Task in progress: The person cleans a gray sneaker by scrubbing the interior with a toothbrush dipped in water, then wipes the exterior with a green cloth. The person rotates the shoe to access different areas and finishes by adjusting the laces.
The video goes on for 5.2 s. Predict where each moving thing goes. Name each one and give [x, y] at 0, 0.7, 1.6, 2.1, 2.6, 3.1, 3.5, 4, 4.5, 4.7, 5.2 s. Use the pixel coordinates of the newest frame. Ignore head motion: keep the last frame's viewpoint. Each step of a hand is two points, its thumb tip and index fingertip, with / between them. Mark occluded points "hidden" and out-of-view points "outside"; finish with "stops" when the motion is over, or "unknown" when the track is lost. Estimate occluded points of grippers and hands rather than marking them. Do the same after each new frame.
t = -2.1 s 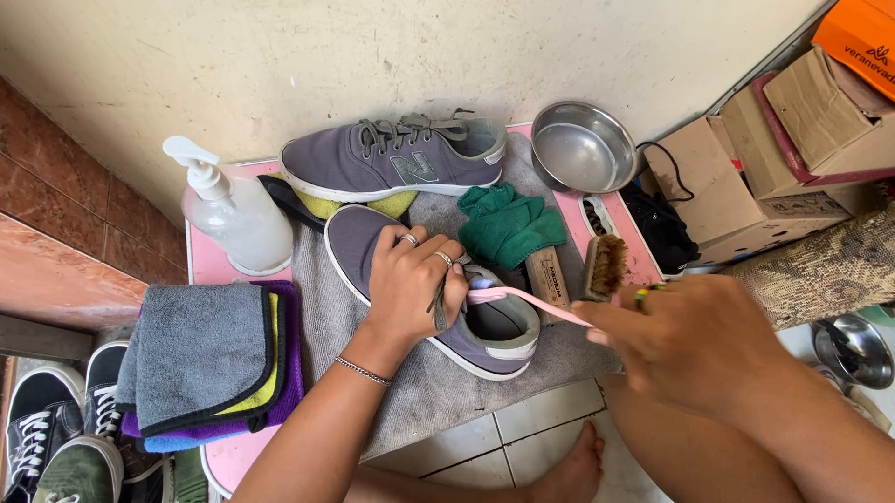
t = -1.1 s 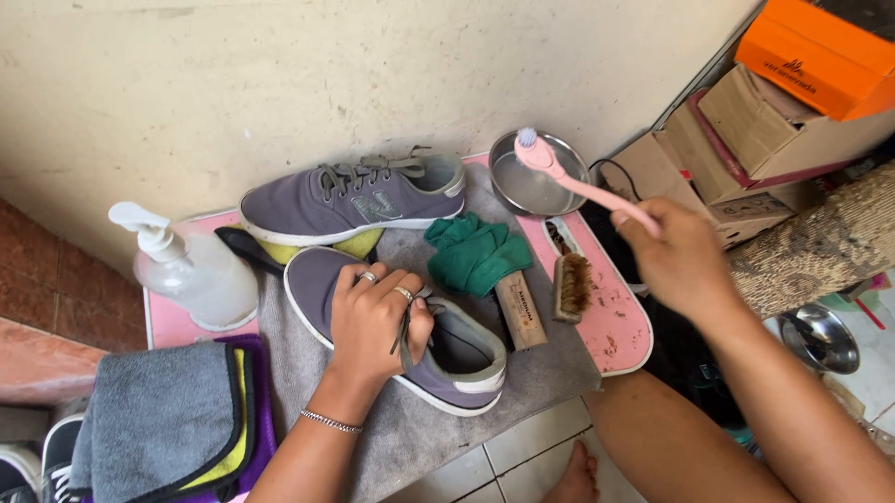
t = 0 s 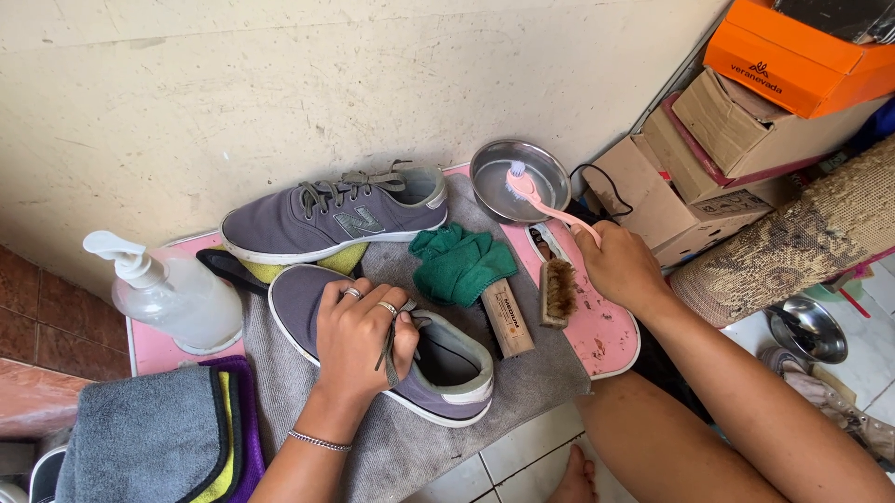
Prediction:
pink long-handled brush: [554, 212] [553, 193] [559, 209] [571, 197] [581, 176] [573, 191] [573, 198] [572, 204] [574, 193] [573, 201] [603, 167]
right hand: [580, 232]/[586, 249] [594, 219]/[590, 230] [578, 237]/[578, 252] [591, 230]/[585, 246] [608, 224]/[595, 232] [607, 233]/[595, 241] [608, 227]/[602, 211] [601, 228]/[596, 212] [601, 224]/[599, 212] [605, 230]/[602, 216] [642, 209]/[641, 196]

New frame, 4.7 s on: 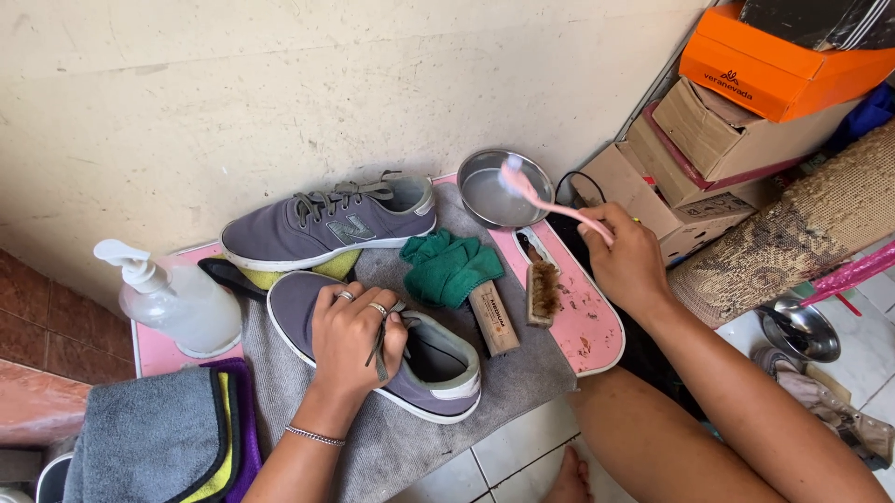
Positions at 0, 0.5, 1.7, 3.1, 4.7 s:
pink long-handled brush: [554, 208] [580, 176] [551, 332] [478, 336] [503, 353]
right hand: [585, 235]/[581, 222] [619, 215]/[617, 202] [600, 325]/[594, 306] [536, 339]/[555, 359] [600, 341]/[558, 335]

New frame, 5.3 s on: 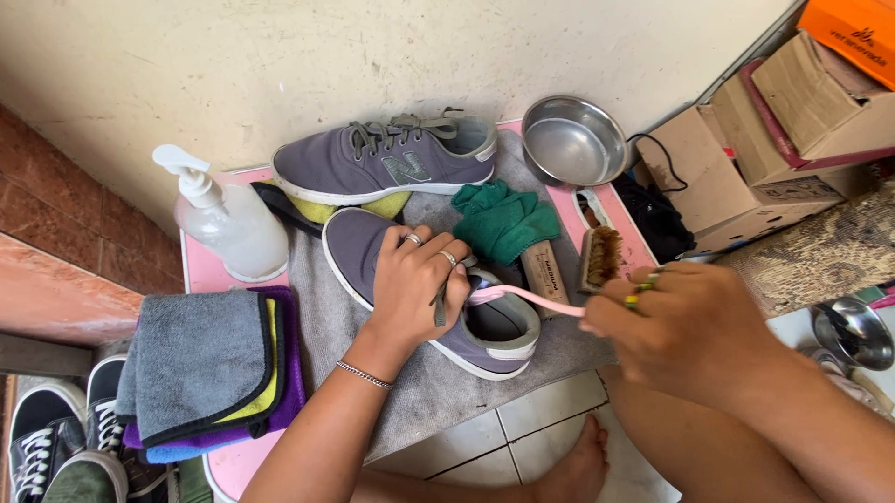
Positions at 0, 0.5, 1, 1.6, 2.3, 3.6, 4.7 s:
pink long-handled brush: [538, 300] [554, 295] [548, 288] [545, 290] [565, 319] [589, 322] [741, 135]
left hand: [460, 268]/[461, 268] [466, 270]/[464, 266] [478, 281]/[467, 264] [466, 270]/[464, 267] stops
right hand: [615, 305]/[623, 323] [617, 290]/[640, 323] [638, 285]/[632, 320] [657, 294]/[632, 308] [618, 337]/[590, 312] [674, 314]/[675, 321] [749, 183]/[757, 178]

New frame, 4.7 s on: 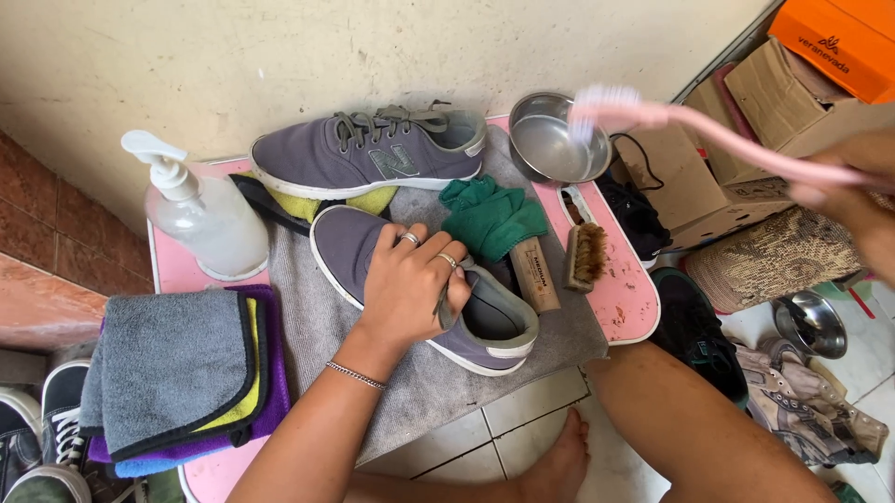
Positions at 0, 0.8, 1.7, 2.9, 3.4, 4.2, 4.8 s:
pink long-handled brush: [720, 136] [610, 152] [589, 168] [612, 160] [596, 175] [593, 166] [614, 161]
right hand: [727, 182]/[735, 178] [642, 180]/[643, 207] [616, 197]/[615, 217] [625, 196]/[613, 202] [613, 206]/[604, 207] [632, 198]/[628, 183] [650, 191]/[650, 175]

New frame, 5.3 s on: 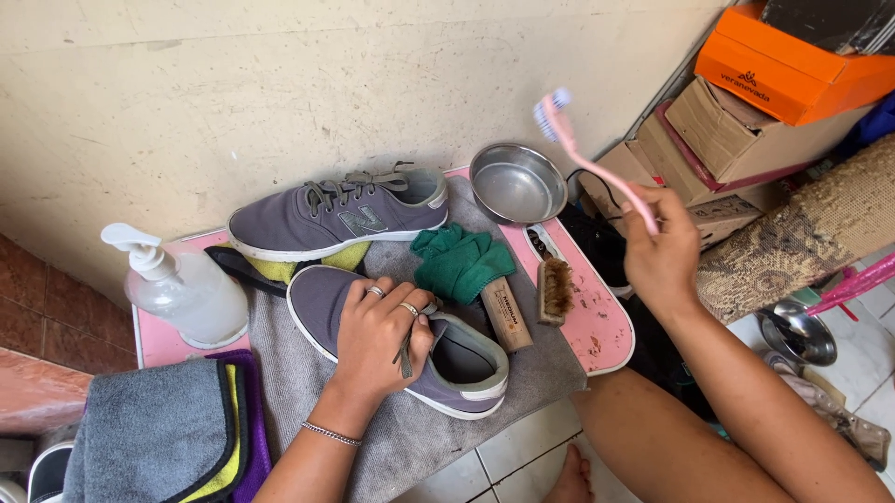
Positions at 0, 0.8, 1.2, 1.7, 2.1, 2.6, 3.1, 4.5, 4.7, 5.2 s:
pink long-handled brush: [590, 166] [608, 161] [597, 166] [570, 197] [531, 234] [583, 247] [547, 357] [509, 329] [478, 339] [518, 316]
left hand: [426, 316]/[430, 315] [303, 268]/[339, 255] [339, 274]/[358, 260] [391, 289]/[399, 283] [388, 285]/[392, 278] [417, 347]/[435, 292] [426, 337]/[434, 297] [431, 335]/[423, 321] [429, 335]/[421, 322] [427, 332]/[415, 318]
right hand: [627, 207]/[628, 193] [632, 215]/[634, 207] [627, 208]/[631, 200] [623, 222]/[619, 214] [576, 249]/[572, 232] [656, 269]/[624, 232] [625, 355]/[575, 331] [611, 350]/[548, 334] [581, 358]/[515, 328] [623, 321]/[566, 318]

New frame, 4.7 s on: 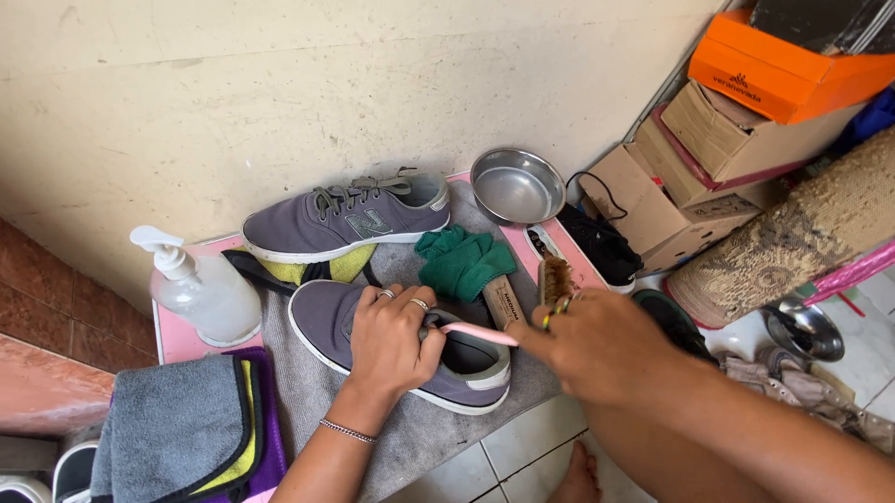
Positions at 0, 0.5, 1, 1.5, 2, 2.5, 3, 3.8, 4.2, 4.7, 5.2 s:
pink long-handled brush: [482, 333] [520, 310] [492, 332] [492, 345] [520, 332] [501, 345] [496, 329] [526, 328] [505, 348] [526, 331] [479, 310]
left hand: [435, 329]/[428, 317] [433, 326]/[422, 313] [440, 318]/[424, 317] [435, 311]/[420, 317] [435, 315]/[421, 312] [434, 314]/[422, 311] [429, 311]/[417, 312] [428, 312]/[420, 313] [427, 312]/[419, 311] [436, 324]/[427, 308] [433, 324]/[426, 312]
right hand: [581, 349]/[517, 322] [621, 313]/[566, 311] [562, 348]/[530, 327] [541, 365]/[536, 352] [565, 350]/[590, 355] [520, 363]/[511, 353] [544, 327]/[552, 319] [571, 326]/[577, 328] [546, 351]/[549, 351] [564, 322]/[583, 326] [534, 279]/[542, 282]

